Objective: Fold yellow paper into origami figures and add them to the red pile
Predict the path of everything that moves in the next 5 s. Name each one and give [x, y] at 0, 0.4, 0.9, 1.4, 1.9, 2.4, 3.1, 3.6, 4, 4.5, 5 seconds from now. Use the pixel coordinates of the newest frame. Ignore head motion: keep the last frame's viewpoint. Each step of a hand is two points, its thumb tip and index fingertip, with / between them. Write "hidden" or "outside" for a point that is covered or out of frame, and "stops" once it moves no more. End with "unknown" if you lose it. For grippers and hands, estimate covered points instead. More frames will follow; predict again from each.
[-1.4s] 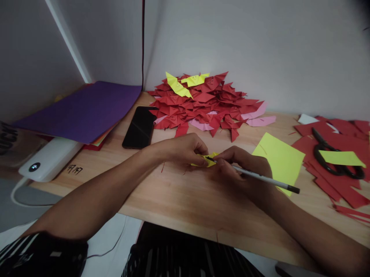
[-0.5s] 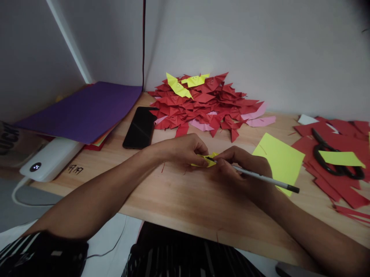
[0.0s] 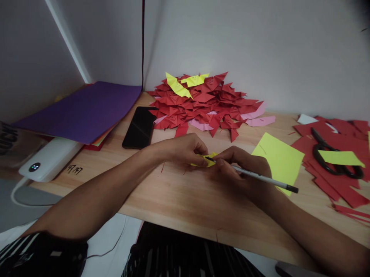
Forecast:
white pen with black ends: [253, 175] [254, 175] [254, 175] [255, 175] [255, 175] [255, 175] [261, 174] [257, 174] [257, 174] [262, 164] [249, 162]
left hand: [213, 169]/[200, 169] [213, 168]/[201, 168] [212, 169]/[200, 169] [213, 168]/[201, 169] [212, 167]/[200, 169] [213, 169]/[200, 169] [209, 166]/[201, 168] [209, 166]/[202, 168] [210, 166]/[201, 168] [206, 165]/[204, 167] [207, 162]/[203, 164]
right hand: [219, 161]/[218, 164] [219, 161]/[217, 164] [219, 161]/[218, 165] [220, 162]/[218, 165] [220, 161]/[219, 165] [220, 161]/[218, 164] [223, 160]/[222, 162] [222, 160]/[220, 163] [222, 160]/[220, 163] [235, 146]/[229, 140] [226, 149]/[228, 149]

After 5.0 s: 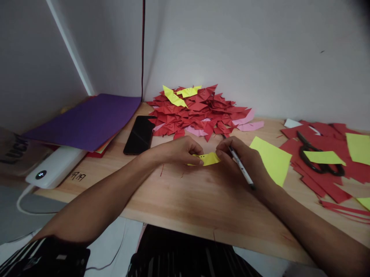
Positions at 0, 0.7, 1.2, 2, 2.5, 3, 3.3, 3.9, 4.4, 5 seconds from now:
yellow origami figure: [208, 159] [220, 138] [223, 95] [223, 92] stops
white pen with black ends: [239, 163] [260, 146] [264, 99] [244, 101] [264, 130] [286, 137] [285, 140] [290, 142] stops
large yellow paper sheet: [271, 161] [271, 161] [271, 161] [271, 161] [271, 161] [271, 161] [271, 161] [270, 164] [256, 169] [229, 161]
left hand: [202, 165]/[199, 167] [201, 139]/[199, 145] [198, 149]/[202, 153] [197, 151]/[201, 154] [198, 150]/[201, 153] [201, 150]/[200, 154] [200, 150]/[200, 154] [202, 150]/[200, 154] [217, 141]/[222, 136] [209, 149]/[213, 145]
right hand: [219, 152]/[221, 153] [244, 131]/[242, 131] [251, 90]/[248, 91] [240, 97]/[240, 97] [264, 129]/[262, 124] [288, 133]/[284, 134] [287, 137]/[274, 132] [273, 174]/[266, 176] [256, 157]/[244, 152] [237, 141]/[226, 143]

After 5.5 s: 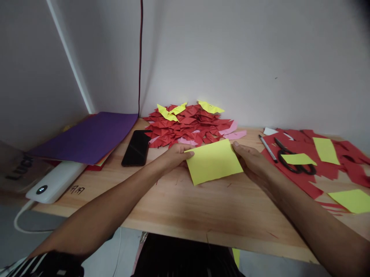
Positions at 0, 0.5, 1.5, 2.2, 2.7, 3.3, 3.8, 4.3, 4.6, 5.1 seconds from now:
large yellow paper sheet: [213, 162] [211, 159] [205, 168] [206, 162] [208, 167] [207, 167] [206, 167] [209, 166] [207, 163] [208, 166]
left hand: [199, 155]/[203, 154] [198, 153]/[201, 151] [186, 157]/[197, 162] [201, 171]/[194, 175] [199, 177]/[201, 170] [200, 177]/[205, 176] stops

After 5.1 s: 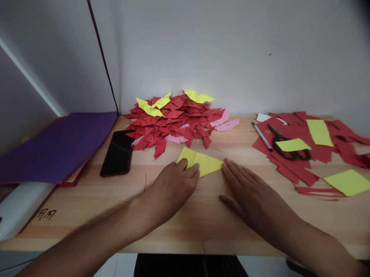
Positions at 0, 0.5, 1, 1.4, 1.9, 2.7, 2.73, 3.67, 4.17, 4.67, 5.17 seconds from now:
large yellow paper sheet: [201, 162] [193, 158] [192, 160] [192, 163] [203, 175] [208, 189] [207, 193] [212, 173] [220, 163] [209, 135] [203, 140]
left hand: [190, 180]/[196, 175] [192, 183]/[199, 175] [191, 181]/[195, 180] [178, 191]/[189, 179] [190, 195]/[200, 181] [204, 216]/[209, 203] [206, 222]/[209, 206] [210, 181]/[212, 182] [214, 163]/[215, 165] [177, 133]/[181, 127] [192, 146]/[196, 145]
right hand: [223, 192]/[222, 168] [204, 187]/[194, 164] [200, 179]/[195, 157] [205, 181]/[203, 159] [226, 151]/[221, 160] [221, 159]/[216, 166] [221, 159]/[215, 165] [226, 155]/[215, 161] [235, 150]/[234, 153] [239, 166]/[234, 165] [232, 171]/[227, 169]

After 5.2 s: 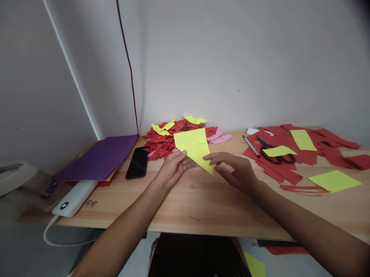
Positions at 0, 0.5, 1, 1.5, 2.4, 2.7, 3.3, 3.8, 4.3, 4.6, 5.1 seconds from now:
large yellow paper sheet: [195, 147] [199, 150] [204, 155] [206, 154] [206, 154] [206, 155] [208, 168] [203, 166] [204, 167] [205, 168] [207, 170]
left hand: [188, 151]/[192, 151] [194, 155]/[198, 157] [198, 157]/[184, 136] [196, 158]/[192, 154] [197, 158]/[191, 159] [195, 159]/[188, 157] [209, 179]/[217, 173] [220, 204]/[220, 178] [214, 202]/[222, 181] [215, 200]/[218, 178] [211, 205]/[209, 181]
right hand: [215, 165]/[211, 165] [212, 154]/[212, 151] [214, 153]/[218, 156] [215, 151]/[219, 154] [215, 151]/[219, 152] [215, 152]/[216, 146] [211, 163]/[206, 156] [213, 161]/[207, 157] [203, 198]/[204, 172] [213, 200]/[219, 177] [213, 199]/[219, 177]

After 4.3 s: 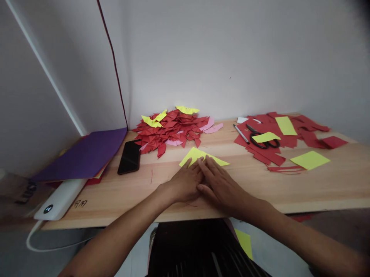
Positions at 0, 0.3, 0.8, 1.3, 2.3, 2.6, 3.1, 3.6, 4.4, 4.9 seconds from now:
large yellow paper sheet: [198, 156] [199, 157] [201, 159] [201, 157] [196, 158] [199, 160] [199, 174] [199, 182] [199, 186] [194, 143]
left hand: [209, 189]/[216, 169] [210, 187]/[212, 166] [207, 192]/[204, 169] [215, 179]/[213, 159] [204, 184]/[204, 165] [204, 185]/[203, 166] [190, 195]/[195, 187] [199, 217]/[208, 210] [201, 198]/[208, 186] [190, 155]/[198, 152]
right hand: [199, 186]/[198, 161] [208, 187]/[212, 166] [208, 186]/[212, 166] [209, 184]/[212, 166] [201, 174]/[202, 158] [211, 182]/[212, 164] [221, 208]/[214, 198] [223, 215]/[212, 211] [222, 217]/[213, 222] [267, 133]/[267, 133]

